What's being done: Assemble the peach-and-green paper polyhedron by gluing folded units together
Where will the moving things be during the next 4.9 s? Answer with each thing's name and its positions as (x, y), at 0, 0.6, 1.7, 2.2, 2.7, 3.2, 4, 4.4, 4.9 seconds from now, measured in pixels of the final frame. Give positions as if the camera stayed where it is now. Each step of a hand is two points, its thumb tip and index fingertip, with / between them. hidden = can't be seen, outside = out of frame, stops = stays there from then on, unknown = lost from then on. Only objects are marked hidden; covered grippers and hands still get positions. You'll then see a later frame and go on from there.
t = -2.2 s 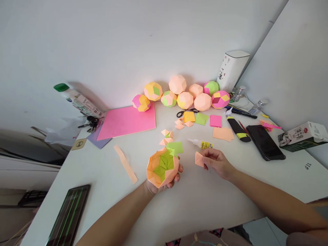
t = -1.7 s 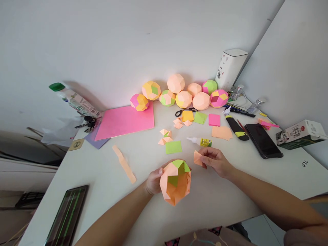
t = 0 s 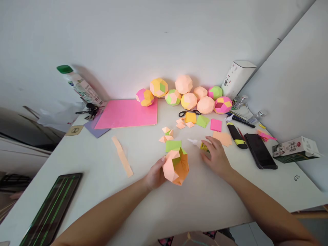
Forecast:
open peach-and-green paper polyhedron: (176, 167) (175, 166) (169, 170) (176, 173) (179, 172) stops
small glue bottle with yellow-green label: (201, 145) (219, 143) (218, 149) (217, 154) (210, 177) (210, 177) (210, 180) (214, 172) (216, 174)
left hand: (167, 155)/(183, 154) (170, 159)/(181, 151) (159, 155)/(181, 157) (167, 159)/(186, 163) (174, 163)/(188, 160) (175, 163)/(188, 161) (174, 162)/(187, 160) (172, 159)/(188, 162) (172, 159)/(189, 161)
right hand: (203, 150)/(200, 142) (223, 143)/(221, 138) (226, 150)/(224, 145) (216, 161)/(222, 152) (211, 198)/(217, 173) (210, 197)/(216, 174) (211, 199)/(217, 176) (215, 183)/(219, 169) (216, 184)/(220, 170)

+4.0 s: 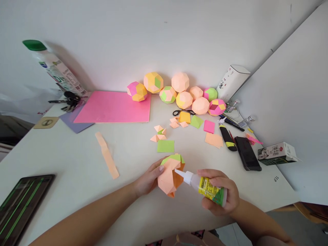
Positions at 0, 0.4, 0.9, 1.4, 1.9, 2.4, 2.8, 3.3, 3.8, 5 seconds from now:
open peach-and-green paper polyhedron: (171, 175) (170, 175) (171, 174) (172, 175) (172, 175) (172, 174) (167, 178) (168, 184) (172, 178) (172, 182)
folded peach paper unit: hidden hidden hidden hidden hidden hidden hidden (186, 166) (202, 160) (185, 187)
small glue bottle with yellow-green label: (206, 187) (212, 179) (222, 184) (223, 185) (229, 189) (230, 178) (204, 153) (208, 149) stops
left hand: (166, 165)/(180, 162) (164, 161)/(180, 164) (164, 162)/(182, 163) (164, 162)/(181, 164) (164, 162)/(181, 165) (164, 160)/(180, 164) (157, 160)/(177, 167) (159, 166)/(178, 172) (166, 165)/(181, 163) (168, 171)/(178, 164)
right hand: (204, 205)/(212, 182) (208, 188)/(214, 174) (210, 189)/(215, 175) (204, 190)/(209, 174) (206, 193)/(210, 175) (210, 181)/(217, 170) (200, 155)/(201, 159) (187, 169)/(188, 172) (200, 162)/(199, 164) (187, 184)/(185, 188)

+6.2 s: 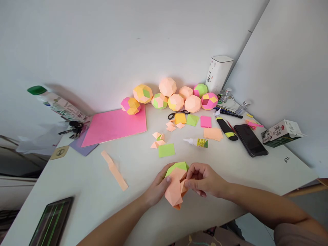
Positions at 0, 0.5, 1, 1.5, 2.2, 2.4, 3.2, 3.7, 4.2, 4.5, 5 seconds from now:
folded peach paper unit: (183, 186) (184, 181) (184, 179) (184, 180) (184, 181) (184, 181) (185, 182) stops
left hand: (170, 175)/(179, 165) (168, 174)/(177, 163) (166, 176)/(173, 161) (168, 176)/(174, 162) stops
right hand: (185, 183)/(191, 180) (187, 179)/(188, 173) (187, 176)/(186, 182) (184, 180)/(191, 185) (183, 182)/(193, 186) (183, 183)/(193, 187) (183, 186)/(192, 188) (187, 171)/(186, 180) (186, 177)/(188, 176) (185, 180)/(186, 177) (186, 181)/(187, 178)

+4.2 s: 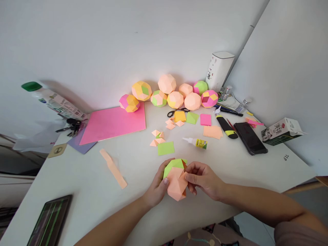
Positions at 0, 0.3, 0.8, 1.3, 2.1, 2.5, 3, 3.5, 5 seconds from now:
left hand: (167, 178)/(174, 160) (167, 178)/(174, 161) (167, 177)/(175, 161) (167, 177)/(175, 160) (167, 178)/(176, 162) (167, 177)/(176, 162) (167, 177)/(176, 162) (170, 179)/(178, 163) (177, 177)/(176, 163)
right hand: (186, 175)/(187, 174) (185, 178)/(186, 175) (185, 179)/(186, 176) (185, 179)/(186, 178) (185, 179)/(187, 180) (186, 180)/(188, 182) (187, 183)/(188, 185) (188, 182)/(188, 184) (185, 180)/(188, 185)

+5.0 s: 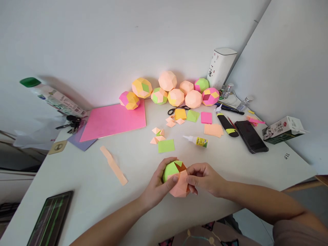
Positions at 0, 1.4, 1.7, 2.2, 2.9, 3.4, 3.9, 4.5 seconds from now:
open peach-and-green paper polyhedron: (176, 178) (179, 181) (182, 178) (184, 174) (180, 173) stops
folded peach paper unit: (183, 180) (187, 183) (191, 179) (191, 178) (185, 173) (185, 173) (185, 173) (183, 170)
left hand: (177, 174)/(177, 160) (182, 182)/(180, 163) (184, 197)/(178, 157) (185, 195)/(179, 157) (184, 191)/(175, 156) (185, 191)/(176, 157) (184, 192)/(175, 157) (183, 189)/(174, 156)
right hand: (186, 178)/(189, 183) (184, 185)/(187, 187) (187, 176)/(193, 180) (189, 168)/(192, 176) (187, 176)/(187, 181) (186, 180)/(191, 182) (186, 180)/(193, 184) (188, 174)/(192, 185)

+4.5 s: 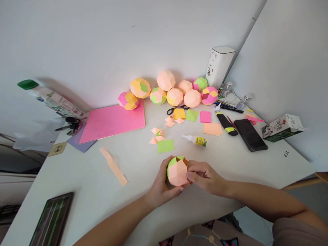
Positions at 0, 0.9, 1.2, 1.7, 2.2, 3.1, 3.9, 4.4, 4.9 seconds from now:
open peach-and-green paper polyhedron: (178, 172) (178, 171) (178, 172) (177, 174) (180, 173) (168, 166) (164, 167) (171, 169) (169, 164)
left hand: (183, 189)/(173, 156) (180, 185)/(175, 156) (177, 181)/(175, 157) (180, 180)/(178, 158) (182, 194)/(174, 156) (151, 157)/(176, 155) (151, 150)/(175, 154) (160, 164)/(174, 151) (171, 176)/(164, 148)
right hand: (187, 174)/(192, 185) (184, 182)/(184, 181) (183, 184)/(184, 181) (183, 185)/(189, 185) (186, 178)/(192, 181) (198, 143)/(194, 154) (192, 147)/(192, 158) stops

